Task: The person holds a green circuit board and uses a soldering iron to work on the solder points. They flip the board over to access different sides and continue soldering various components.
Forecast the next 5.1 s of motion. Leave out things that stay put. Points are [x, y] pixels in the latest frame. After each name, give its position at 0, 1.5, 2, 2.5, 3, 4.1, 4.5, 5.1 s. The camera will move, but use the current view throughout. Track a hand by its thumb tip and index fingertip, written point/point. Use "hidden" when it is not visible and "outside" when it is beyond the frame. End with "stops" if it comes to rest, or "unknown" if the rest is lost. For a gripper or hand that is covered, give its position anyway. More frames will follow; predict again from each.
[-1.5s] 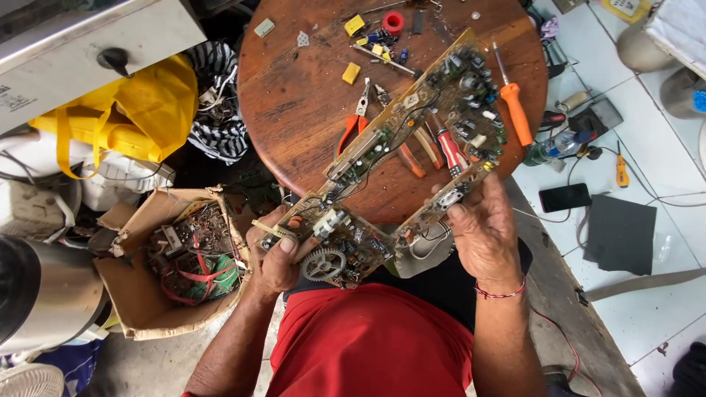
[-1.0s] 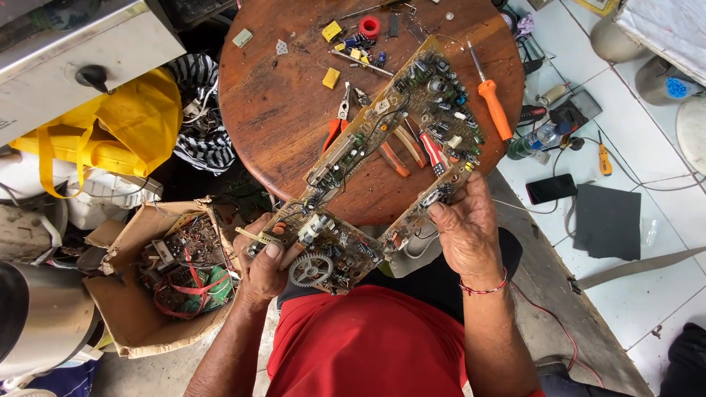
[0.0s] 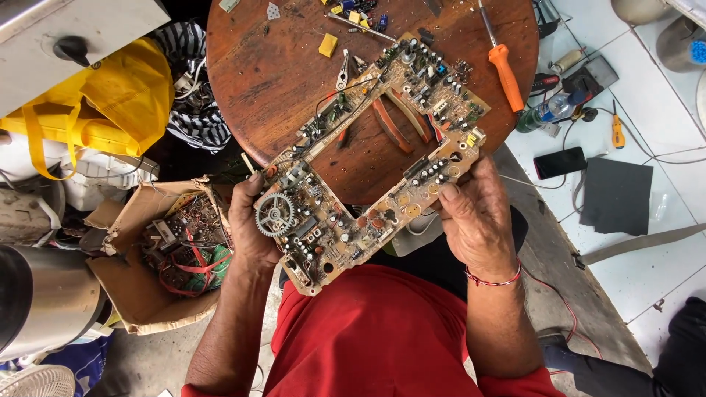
green circuit board with rectangular cutout: [331, 130] [339, 176] [349, 163] [336, 119] [300, 93] [308, 92] [324, 99] [335, 108]
small grey metal bracket: hidden [276, 219] [280, 214] [261, 226] [254, 222] hidden hidden [302, 254]
left hand: [249, 183]/[263, 175] [241, 158]/[288, 179] [241, 157]/[290, 173] [251, 176]/[275, 167] [242, 182]/[277, 164] [296, 209]/[315, 188] [305, 201]/[324, 184] [300, 200]/[308, 166]
right hand: [444, 186]/[449, 150] [415, 179]/[404, 142] [423, 168]/[410, 133] [460, 145]/[416, 141] [439, 124]/[433, 104] [336, 169]/[342, 159] [362, 150]/[364, 153] [378, 152]/[380, 157]

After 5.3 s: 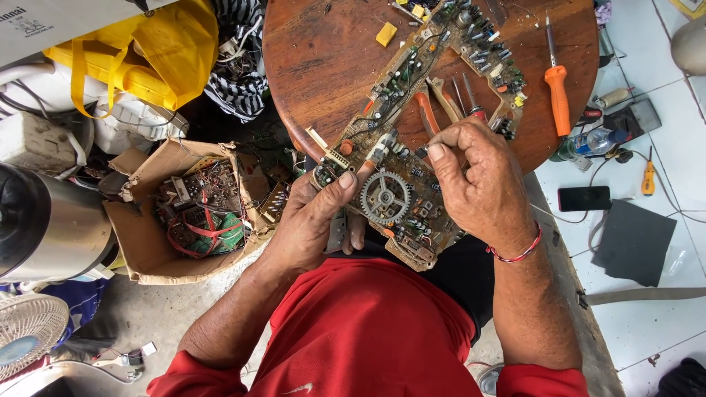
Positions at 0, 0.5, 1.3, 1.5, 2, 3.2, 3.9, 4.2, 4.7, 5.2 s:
green circuit board with rectangular cutout: [402, 93] [397, 91] [401, 92] [396, 80] [381, 68] [379, 168] [321, 160] [322, 146] [305, 143] [328, 174]
small grey metal bracket: [336, 232] [334, 230] [335, 227] [329, 222] [318, 210] hidden hidden hidden hidden hidden
left hand: [352, 178]/[372, 165] [345, 173]/[374, 163] [347, 178]/[366, 161] [340, 173]/[353, 152] [328, 163]/[331, 176] [343, 145]/[355, 147] [390, 157]/[393, 147] [383, 154]/[385, 160] [354, 134]/[344, 148] [368, 122]/[376, 149]
right hand: [435, 146]/[435, 149] [427, 154]/[428, 142] [430, 154]/[441, 144] [450, 157]/[461, 146] [463, 182]/[482, 165] [407, 225]/[413, 196] [380, 235]/[366, 232] [366, 226]/[346, 210] [401, 238]/[400, 213] [418, 214]/[405, 208]

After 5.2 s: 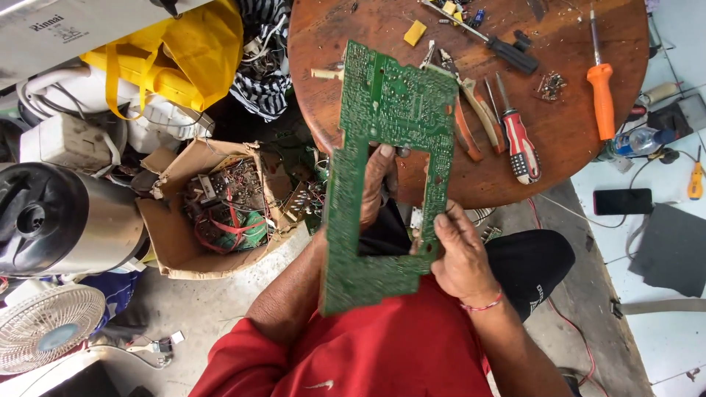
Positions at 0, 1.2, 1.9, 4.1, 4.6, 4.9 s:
green circuit board with rectangular cutout: [353, 182] [479, 181] [682, 220] outside outside outside
small grey metal bracket: hidden [369, 71] [509, 222] [450, 258] hidden hidden
left hand: [397, 130]/[403, 158] [363, 29]/[382, 22] [503, 228]/[522, 216] [460, 233]/[458, 236] [471, 234]/[482, 229] [577, 209]/[579, 196]
right hand: [445, 222]/[431, 216] [545, 263]/[533, 244] outside outside unknown

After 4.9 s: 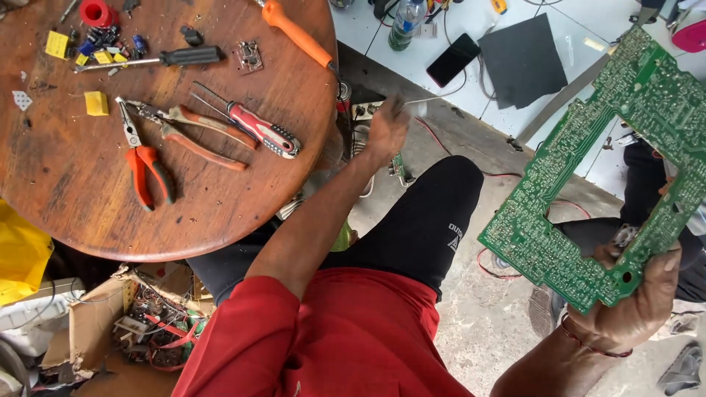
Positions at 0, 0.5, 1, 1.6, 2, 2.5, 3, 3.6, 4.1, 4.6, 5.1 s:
green circuit board with rectangular cutout: [574, 154] [546, 154] [368, 163] [100, 257] [100, 257] [115, 289] [108, 294] [115, 266] [139, 252] [129, 275] [154, 285]
left hand: [399, 109]/[395, 94] [382, 198]/[382, 179] [271, 252]/[301, 217] [127, 268]/[147, 237] [141, 251]/[160, 220] [162, 256]/[169, 236] [184, 234]/[183, 230] [194, 208]/[192, 199] [150, 222]/[160, 209] [105, 223]/[121, 208] [187, 235]/[163, 223]
right hand: [650, 231]/[623, 245] [641, 262]/[640, 228] [459, 218]/[437, 190] [209, 210]/[198, 204] [203, 217]/[193, 210] [231, 210]/[224, 211] [166, 220]/[157, 218] [152, 204]/[151, 188] [191, 177]/[185, 167] [205, 205]/[186, 183] [246, 236]/[235, 218]

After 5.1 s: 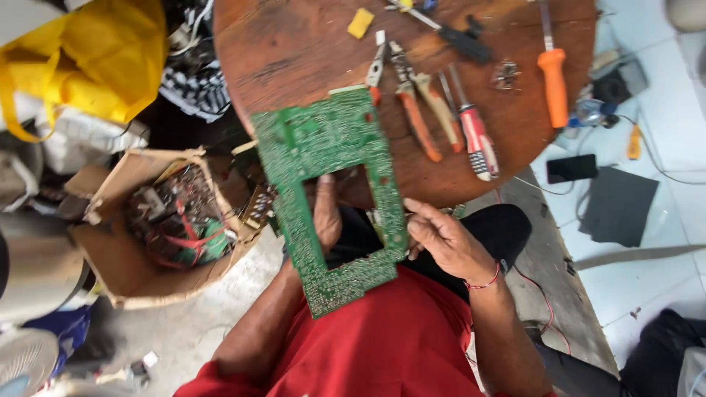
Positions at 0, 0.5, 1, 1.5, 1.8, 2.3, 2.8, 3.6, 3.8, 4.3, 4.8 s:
green circuit board with rectangular cutout: [296, 210] [269, 175] [262, 179] [241, 163] [267, 158] [260, 156] [285, 163] [279, 158] stops
orange-handled soldering iron: [552, 63] [552, 63] [552, 63] [552, 63] [552, 63] [556, 60] [586, 127] [423, 181] [370, 169] [342, 166] [340, 165]
left hand: [349, 187]/[325, 160] [306, 168]/[294, 149] [290, 150]/[292, 128] [268, 116]/[262, 113] [305, 119]/[298, 108] [329, 148]/[323, 134] [311, 148]/[305, 153] [315, 139]/[307, 140] [316, 141]/[308, 140] [319, 145]/[312, 141] [320, 145]/[312, 138]
right hand: [414, 226]/[404, 203] [471, 171]/[459, 162] [532, 186]/[542, 168] [499, 250]/[516, 247] [511, 227]/[517, 220] [552, 103]/[556, 75] [573, 117]/[571, 103] [415, 248]/[420, 205] [370, 220]/[376, 176] [348, 196]/[351, 171] [345, 193]/[347, 172]

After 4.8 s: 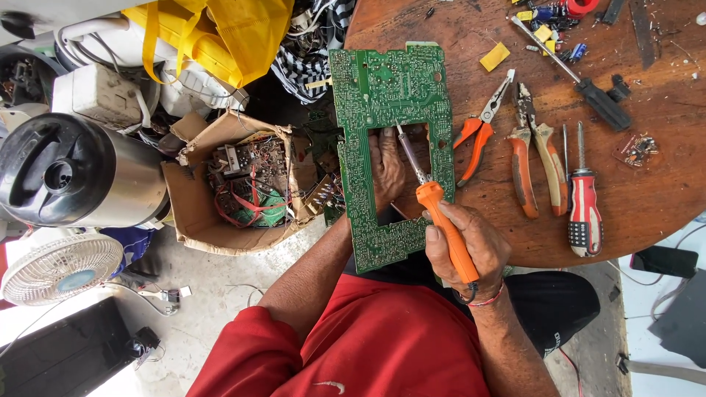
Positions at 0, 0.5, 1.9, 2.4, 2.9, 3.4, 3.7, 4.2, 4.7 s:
left hand: [404, 159]/[398, 150] [404, 158]/[398, 146] [406, 152]/[403, 129] [395, 156]/[395, 128] [391, 153]/[391, 127] [395, 153]/[393, 128] [398, 154]/[395, 127] stops

